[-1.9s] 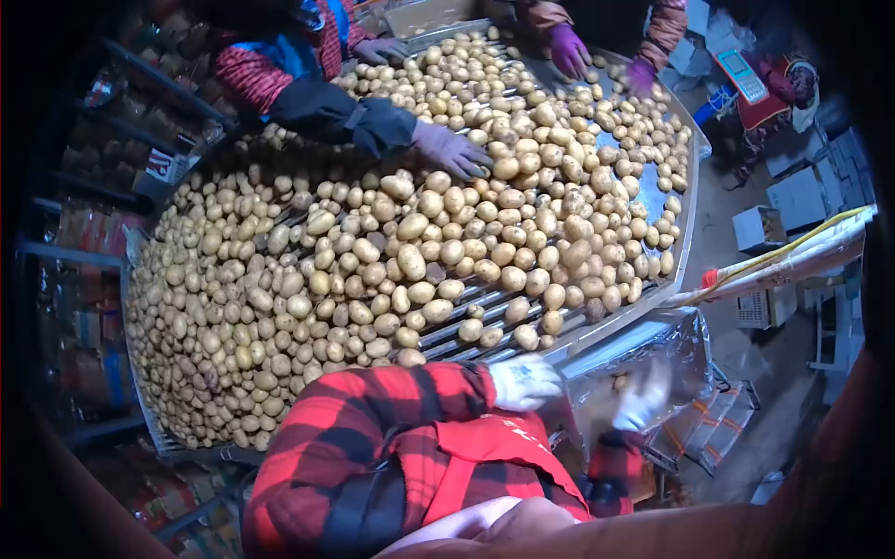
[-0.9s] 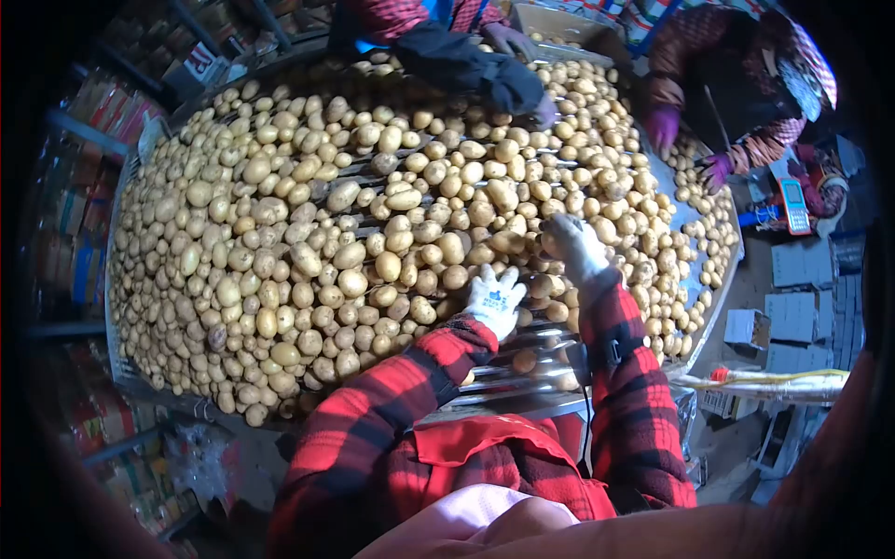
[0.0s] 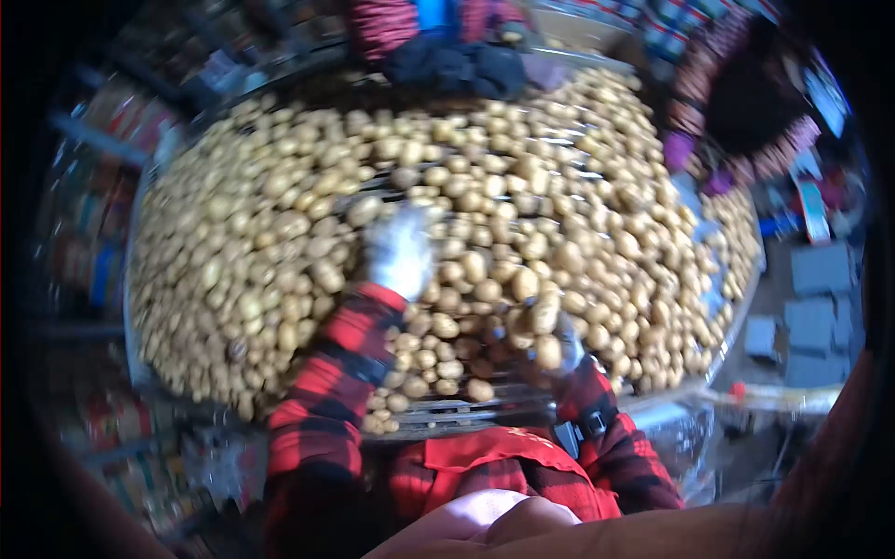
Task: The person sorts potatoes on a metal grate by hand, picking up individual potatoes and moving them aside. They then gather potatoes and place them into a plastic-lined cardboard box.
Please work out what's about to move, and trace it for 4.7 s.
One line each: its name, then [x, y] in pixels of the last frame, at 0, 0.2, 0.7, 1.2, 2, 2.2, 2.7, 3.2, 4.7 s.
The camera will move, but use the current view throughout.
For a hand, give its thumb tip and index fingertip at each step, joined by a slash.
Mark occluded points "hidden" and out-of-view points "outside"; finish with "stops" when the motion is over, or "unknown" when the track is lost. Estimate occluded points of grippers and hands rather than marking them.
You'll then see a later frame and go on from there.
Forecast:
handful of large potatoes: [538, 328] [535, 373] [643, 457] hidden hidden hidden hidden hidden hidden
oval yellow potato: hidden hidden [380, 223] [444, 337] [448, 338] [449, 336] hidden hidden hidden
left hand: [424, 239]/[425, 212] [373, 215]/[371, 180] [385, 226]/[370, 199] [455, 349]/[443, 311] [459, 348]/[446, 314] [461, 348]/[445, 312] [464, 351]/[447, 314] [470, 345]/[452, 317] [463, 338]/[450, 311]
right hand: [554, 315]/[526, 304] [550, 378]/[520, 362] [659, 450]/[654, 443] [549, 348]/[561, 321] [507, 394]/[499, 370] [509, 394]/[506, 372] [421, 231]/[404, 205] [385, 242]/[370, 229] [392, 175]/[391, 159]

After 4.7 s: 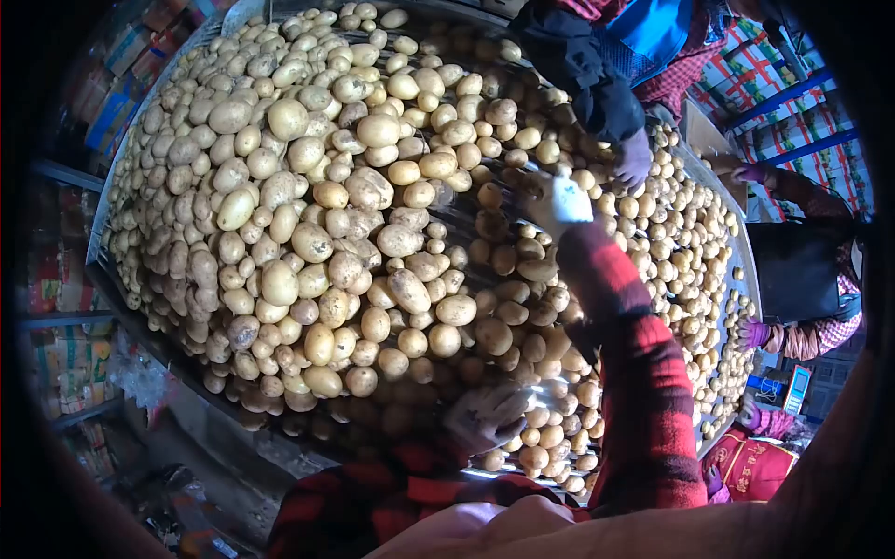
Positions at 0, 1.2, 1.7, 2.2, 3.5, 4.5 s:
oval yellow potato: hidden [511, 402] outside outside hidden hidden
left hand: [525, 421]/[528, 392] [522, 404]/[521, 371] [588, 557]/[606, 543] [555, 529]/[562, 520] [576, 434]/[602, 403] [615, 412]/[626, 390]
right hand: [523, 201]/[525, 179] outside/[601, 554] outside/[593, 548] outside [599, 435]/[636, 421] [639, 383]/[652, 366]

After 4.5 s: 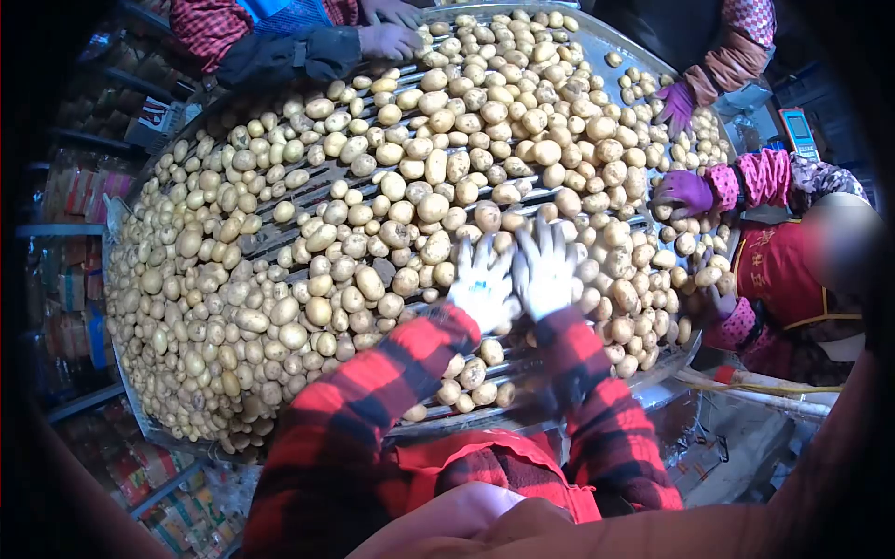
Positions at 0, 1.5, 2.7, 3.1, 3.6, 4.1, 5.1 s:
left hand: [514, 302]/[516, 271] [459, 384]/[470, 362] [418, 250]/[418, 210] [411, 326]/[406, 294] [455, 421]/[467, 394] [460, 344]/[446, 304] [385, 326]/[398, 307]
right hand: [516, 257]/[522, 228] [491, 257]/[484, 224] [454, 320]/[459, 282] [561, 220]/[577, 187] [502, 362]/[502, 338] [469, 280]/[473, 259] [418, 255]/[423, 240]

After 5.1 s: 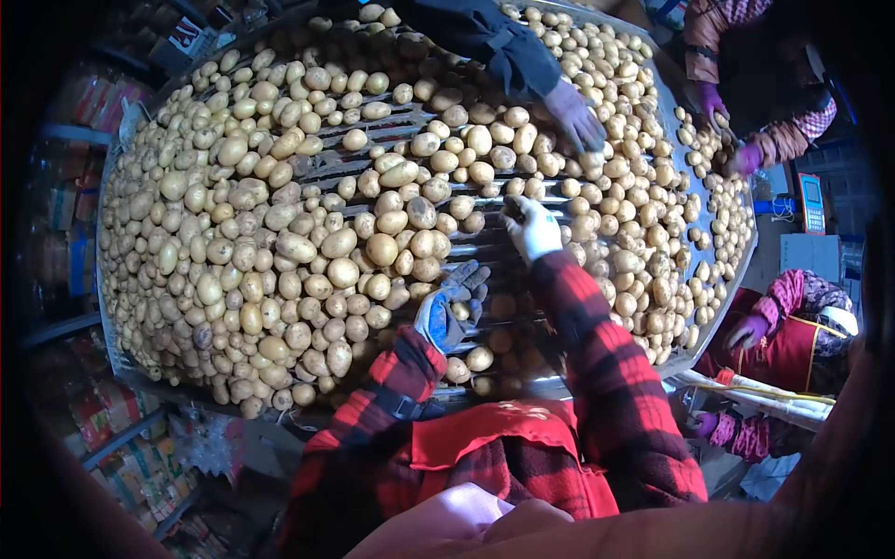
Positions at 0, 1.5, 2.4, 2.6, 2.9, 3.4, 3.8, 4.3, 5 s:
left hand: [459, 277]/[471, 261] [457, 297]/[474, 300] [465, 297]/[485, 309] [456, 312]/[466, 313] [460, 306]/[473, 316] [447, 305]/[459, 315] [432, 297]/[450, 312] [448, 312]/[459, 318] [455, 313]/[463, 313]
right hand: [501, 215]/[506, 202] [537, 265]/[527, 248] [536, 282]/[533, 264] [507, 344]/[506, 323] [516, 356]/[516, 325] [601, 219]/[612, 194] [500, 269]/[496, 242] [535, 184]/[543, 155] [565, 164]/[562, 146]

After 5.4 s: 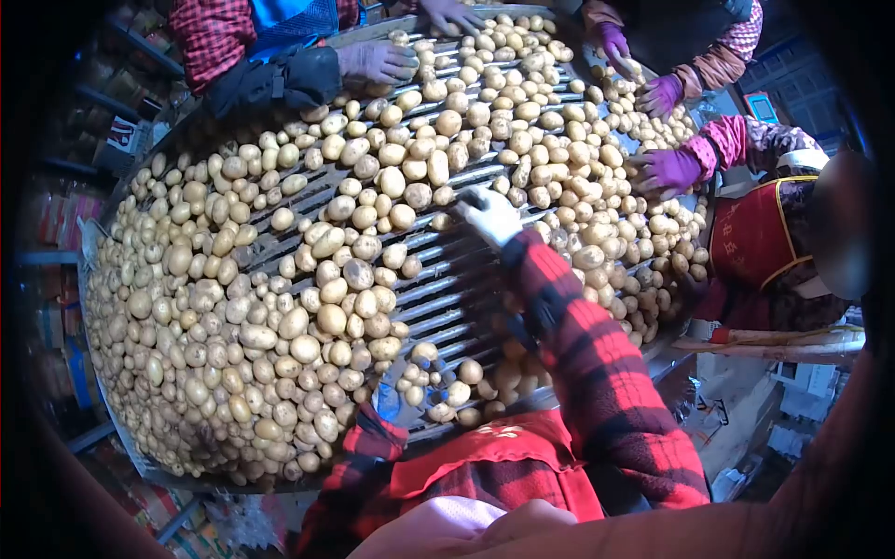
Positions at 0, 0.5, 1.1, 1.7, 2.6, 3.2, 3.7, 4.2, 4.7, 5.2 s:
handful of small potatoes: [418, 383] [415, 381] [413, 388] [404, 398] [368, 407] [365, 404] [353, 404] [330, 367] [334, 433] [348, 414]
left hand: [411, 367]/[421, 370] [395, 361]/[415, 364] [403, 368]/[423, 367] [389, 372]/[412, 372] [352, 387]/[375, 388] [346, 382]/[370, 381] [347, 405]/[358, 393] [310, 348]/[330, 345] [309, 414]/[329, 415] [321, 391]/[341, 387]
right hand: [464, 207]/[460, 200] [383, 208]/[371, 196] [398, 229]/[393, 215] [395, 224]/[392, 217] [427, 287]/[422, 275] [384, 213]/[373, 207] [291, 225]/[295, 221] [406, 324]/[400, 309] [399, 360]/[400, 344] [416, 365]/[408, 349]

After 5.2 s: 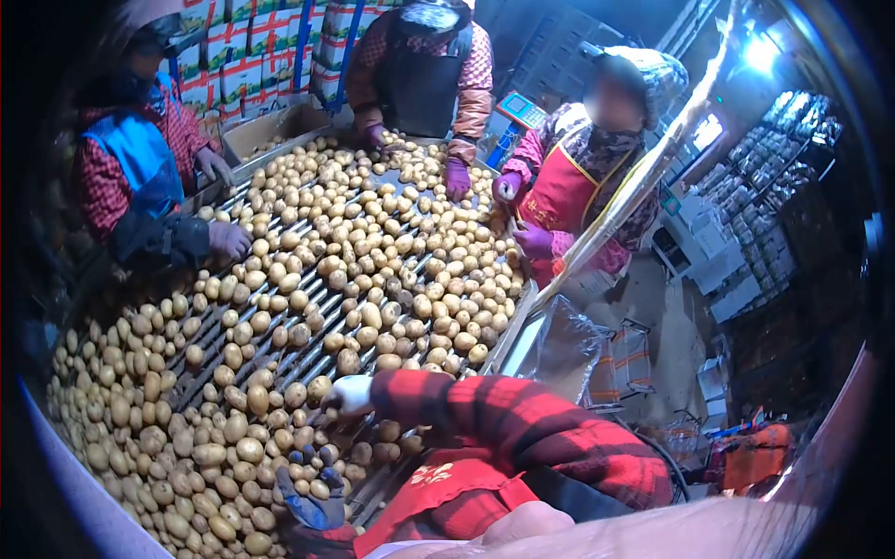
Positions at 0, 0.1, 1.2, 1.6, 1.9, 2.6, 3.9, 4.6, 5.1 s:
handful of small potatoes: [310, 479] [310, 477] [428, 379] [466, 344] [535, 351] [616, 357] hidden hidden hidden
left hand: [278, 469]/[292, 457] [281, 469]/[295, 455] [455, 350]/[465, 345] [462, 329]/[459, 324] [483, 336]/[475, 318] [492, 396]/[496, 365] [424, 405]/[412, 365] [385, 299]/[375, 275] [261, 382]/[231, 376]
right hand: [341, 419]/[329, 413] [368, 411]/[346, 400] [651, 346]/[644, 341] [484, 331]/[469, 327] [476, 325]/[454, 320] [628, 352]/[626, 351] [432, 401]/[417, 364] [400, 237]/[396, 220] [252, 357]/[232, 341]

